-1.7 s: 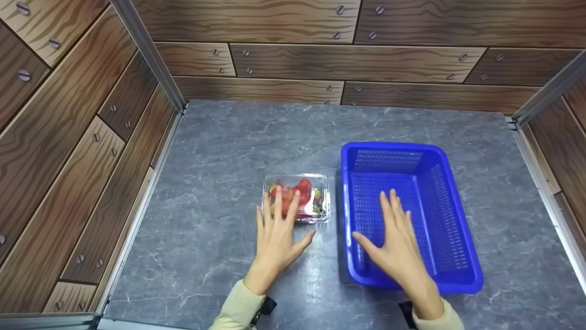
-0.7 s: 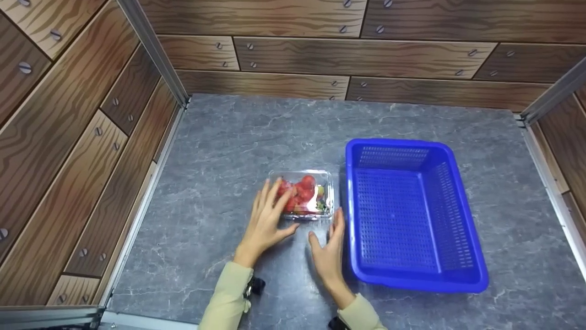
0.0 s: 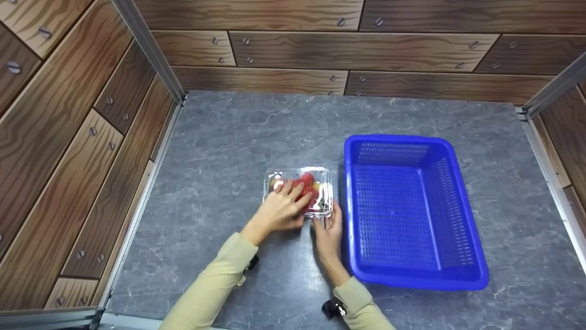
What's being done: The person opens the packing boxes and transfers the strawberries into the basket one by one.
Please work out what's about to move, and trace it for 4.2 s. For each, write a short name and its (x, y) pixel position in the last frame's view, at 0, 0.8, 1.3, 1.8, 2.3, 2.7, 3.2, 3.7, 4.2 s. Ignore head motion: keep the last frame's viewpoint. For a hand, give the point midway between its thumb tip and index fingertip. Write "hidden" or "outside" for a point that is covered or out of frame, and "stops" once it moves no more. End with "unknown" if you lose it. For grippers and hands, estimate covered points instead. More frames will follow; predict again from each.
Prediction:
left hand: (315, 207) (319, 201) (323, 202) (325, 202) (325, 199) (326, 199) (328, 198) (329, 198) (329, 188)

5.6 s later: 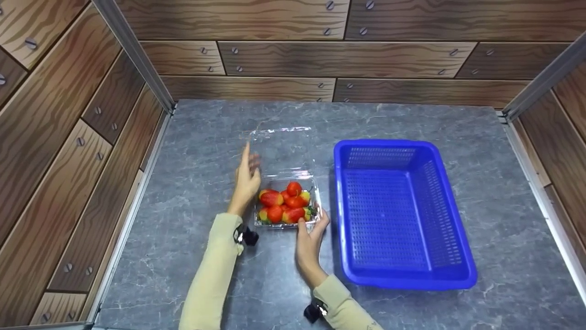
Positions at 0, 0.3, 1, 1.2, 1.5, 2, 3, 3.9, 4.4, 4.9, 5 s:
small red strawberry: (294, 189) (294, 189) (294, 189) (294, 189) (294, 189) (294, 189) (295, 190) (299, 183) (309, 170) (352, 174) (364, 178)
left hand: (263, 162) (270, 175) (270, 175) (269, 177) (274, 186) (301, 198) (306, 194) (312, 189) (322, 173) (364, 179) (374, 183)
right hand: (319, 216) (318, 218) (309, 242) (322, 243) (407, 212) (453, 200) (451, 210) stops

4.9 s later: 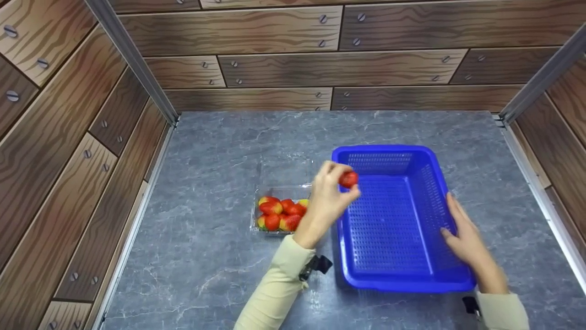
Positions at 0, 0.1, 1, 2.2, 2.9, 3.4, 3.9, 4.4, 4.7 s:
small red strawberry: (348, 179) (361, 183) (417, 214) hidden hidden (408, 237) stops
left hand: (360, 184) (370, 188) (425, 219) (422, 237) (431, 233) (426, 221) (405, 219) (373, 209) (346, 203)

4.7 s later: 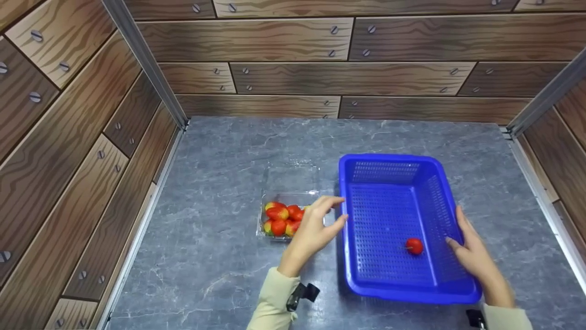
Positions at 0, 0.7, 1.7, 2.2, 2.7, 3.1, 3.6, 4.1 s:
red and yellow strawberry: (294, 228) hidden (299, 224) (299, 222) (306, 213) (330, 207) (390, 222) (424, 255)
left hand: (353, 211) (312, 213) (309, 224) (309, 225) (317, 216) (342, 209) (396, 227) (428, 258)

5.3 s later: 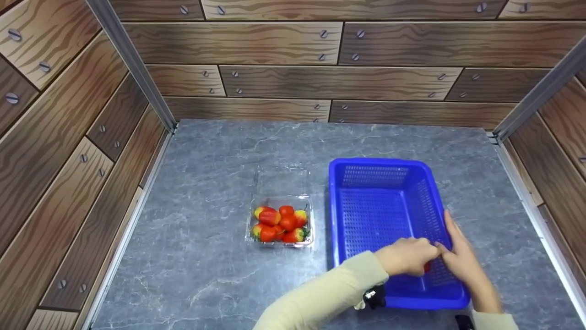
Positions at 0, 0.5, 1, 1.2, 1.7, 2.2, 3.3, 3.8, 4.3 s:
red and yellow strawberry: (424, 266) (420, 258) (411, 266) (412, 265) (408, 262) (405, 258) stops
left hand: (431, 267) (427, 258) (417, 267) (417, 268) (425, 256) (414, 237) (328, 199) (292, 210) (291, 216)

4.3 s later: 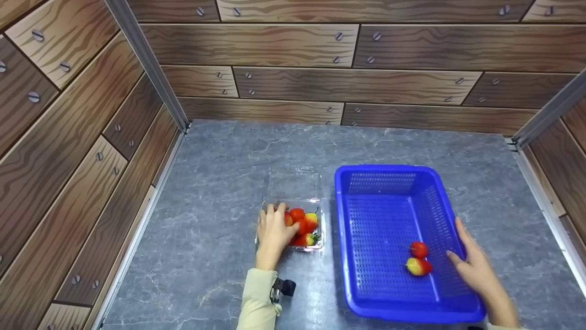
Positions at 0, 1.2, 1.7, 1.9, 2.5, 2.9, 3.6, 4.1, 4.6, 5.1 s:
red and yellow strawberry: (283, 220) (281, 219) (283, 213) (289, 205) (321, 187) (355, 180) hidden hidden hidden hidden
left hand: (302, 219) (298, 226) (301, 220) (310, 214) (341, 200) (371, 197) (436, 202) (445, 219) (432, 231) (429, 240)

